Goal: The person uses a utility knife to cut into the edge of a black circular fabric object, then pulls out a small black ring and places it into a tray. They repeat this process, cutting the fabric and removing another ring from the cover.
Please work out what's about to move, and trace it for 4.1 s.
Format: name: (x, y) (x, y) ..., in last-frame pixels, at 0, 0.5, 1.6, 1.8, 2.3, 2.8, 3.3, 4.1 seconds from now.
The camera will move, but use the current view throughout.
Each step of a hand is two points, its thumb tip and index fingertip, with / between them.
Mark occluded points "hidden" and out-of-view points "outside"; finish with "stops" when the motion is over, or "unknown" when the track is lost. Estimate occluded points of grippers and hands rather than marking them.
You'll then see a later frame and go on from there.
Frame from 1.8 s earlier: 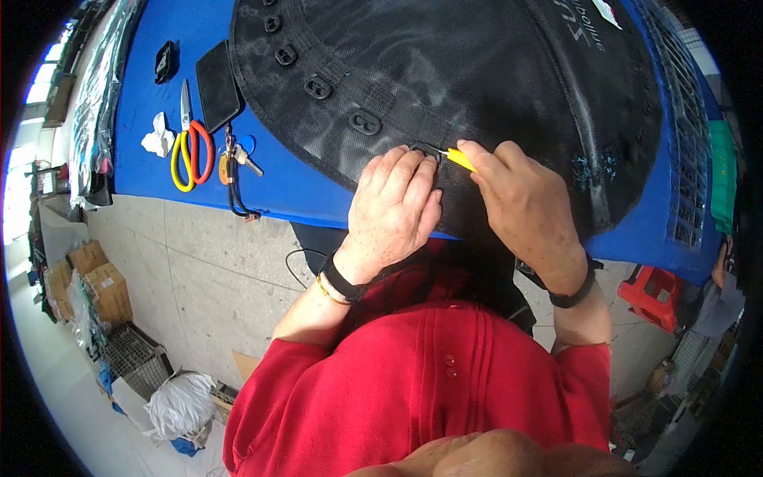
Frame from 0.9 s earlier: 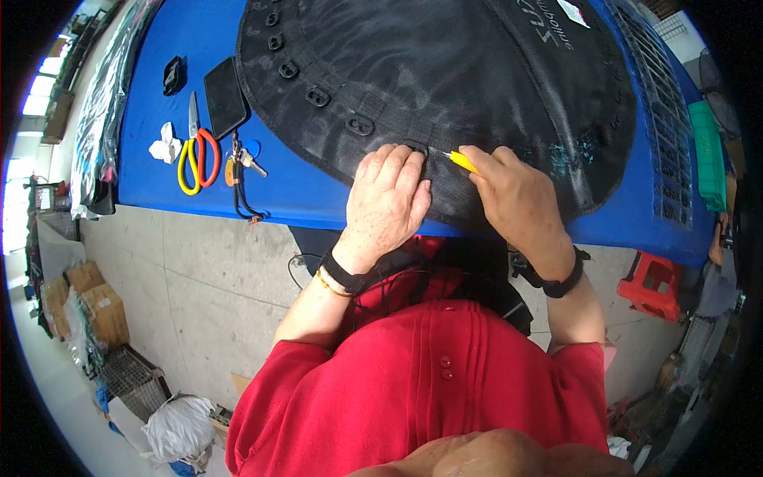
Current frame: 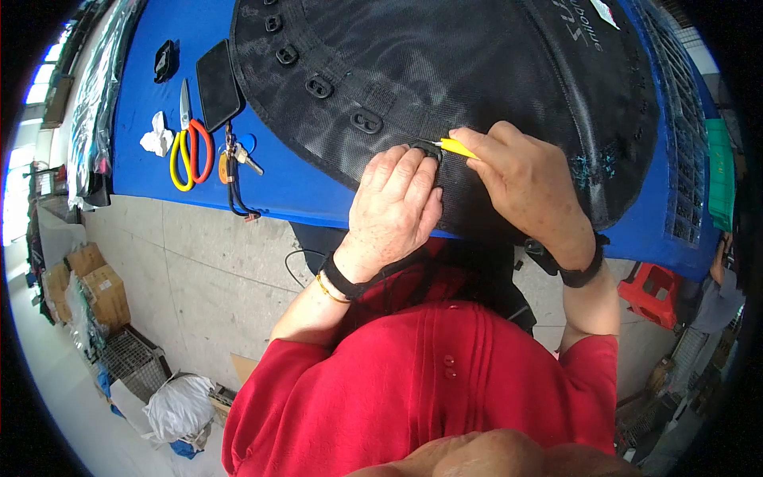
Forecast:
yellow utility knife: (463, 150) (464, 152) (480, 168) (484, 172) (497, 172) (466, 156) (463, 157) (477, 166)
right hand: (474, 161)/(461, 137) (473, 163)/(464, 137) (494, 182)/(486, 154) (497, 185)/(490, 157) (502, 185)/(495, 156) (477, 171)/(468, 143) (476, 171)/(468, 145) (491, 180)/(483, 152)

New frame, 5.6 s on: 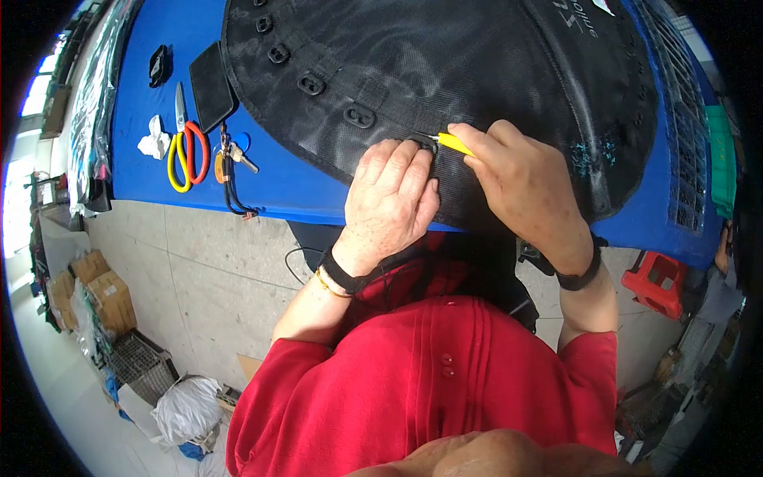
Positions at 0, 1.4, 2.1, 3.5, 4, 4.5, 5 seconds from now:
yellow utility knife: (459, 145) (470, 154) (478, 160) (456, 147) (464, 151) (471, 154) (477, 159)
right hand: (471, 159)/(462, 131) (486, 167)/(476, 140) (494, 174)/(483, 146) (475, 160)/(462, 133) (480, 165)/(471, 138) (486, 169)/(478, 141) (492, 173)/(481, 143)

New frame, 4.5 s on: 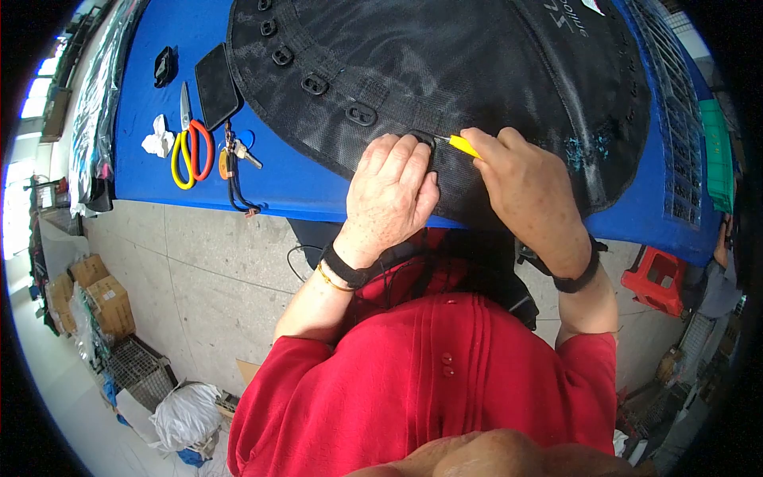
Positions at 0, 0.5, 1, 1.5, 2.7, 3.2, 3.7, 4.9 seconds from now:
yellow utility knife: (467, 147) (473, 151) (479, 154) (466, 144) (462, 144) (509, 156) (586, 200) (468, 149)
right hand: (483, 161)/(474, 134) (488, 165)/(477, 136) (489, 167)/(481, 140) (473, 155)/(463, 129) (478, 160)/(467, 132) (516, 172)/(513, 143) (579, 204)/(586, 177) (477, 163)/(467, 132)

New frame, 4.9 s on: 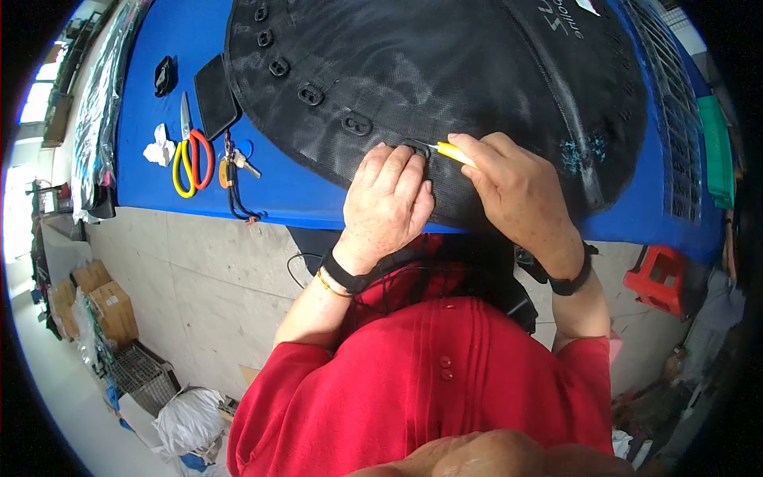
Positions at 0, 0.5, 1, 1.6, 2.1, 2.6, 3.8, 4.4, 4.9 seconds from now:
yellow utility knife: (461, 156) (446, 149) (457, 154) (464, 163) (472, 168) (465, 160) (448, 152) (463, 160) (471, 165)
right hand: (470, 170)/(459, 139) (463, 162)/(449, 135) (475, 170)/(459, 140) (480, 176)/(470, 149) (484, 180)/(474, 154) (475, 172)/(463, 143) (469, 166)/(454, 138) (482, 173)/(469, 147) (484, 177)/(475, 151)

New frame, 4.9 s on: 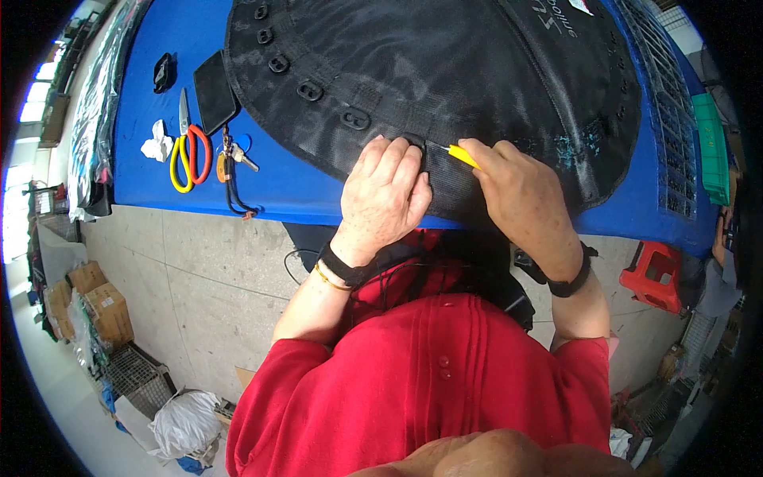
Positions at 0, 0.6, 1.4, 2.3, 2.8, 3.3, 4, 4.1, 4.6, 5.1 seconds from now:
yellow utility knife: (467, 157) (446, 148) (448, 147) (467, 167) (503, 147) (508, 158) (514, 161) stops
small black plastic ring: (412, 141) (413, 142) (413, 142) (404, 155) (408, 164) (408, 157) (469, 196) (468, 192) (468, 213) (468, 232)
left hand: (422, 176)/(420, 150) (422, 176)/(419, 150) (422, 178)/(419, 149) (417, 176)/(414, 164) (412, 180)/(411, 165) (402, 174)/(406, 150) (461, 199)/(463, 167) (463, 198)/(465, 166) (464, 218)/(460, 197) (460, 236)/(464, 220)
right hand: (480, 169)/(471, 144) (467, 162)/(448, 133) (467, 162)/(452, 134) (482, 178)/(472, 153) (510, 169)/(508, 134) (510, 179)/(516, 141) (487, 221)/(489, 200) (482, 227)/(487, 208) (480, 227)/(490, 218) (485, 240)/(492, 236)

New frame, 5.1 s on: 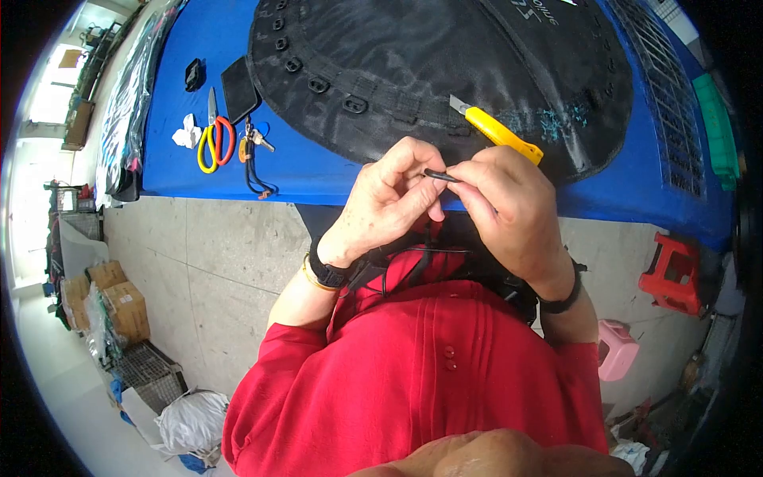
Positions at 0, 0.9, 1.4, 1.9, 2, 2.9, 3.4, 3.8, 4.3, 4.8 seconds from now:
small black plastic ring: (441, 175) (439, 180) (444, 180) (448, 180) (449, 182) (444, 193) (453, 190) (447, 186) stops
left hand: (437, 183)/(439, 168) (429, 181)/(434, 176) (431, 185)/(432, 179) (430, 183)/(435, 179) (431, 182)/(437, 181) (433, 199)/(435, 193) (437, 200)/(436, 184) (435, 193)/(439, 177) (429, 189)/(435, 186) (428, 179)/(433, 187)
right hand: (458, 182)/(459, 172) (451, 185)/(457, 176) (458, 182)/(458, 173) (464, 183)/(460, 171) (465, 185)/(462, 173) (455, 199)/(454, 187) (466, 194)/(462, 177) (465, 190)/(463, 174) (462, 194)/(462, 178) (458, 195)/(457, 182)

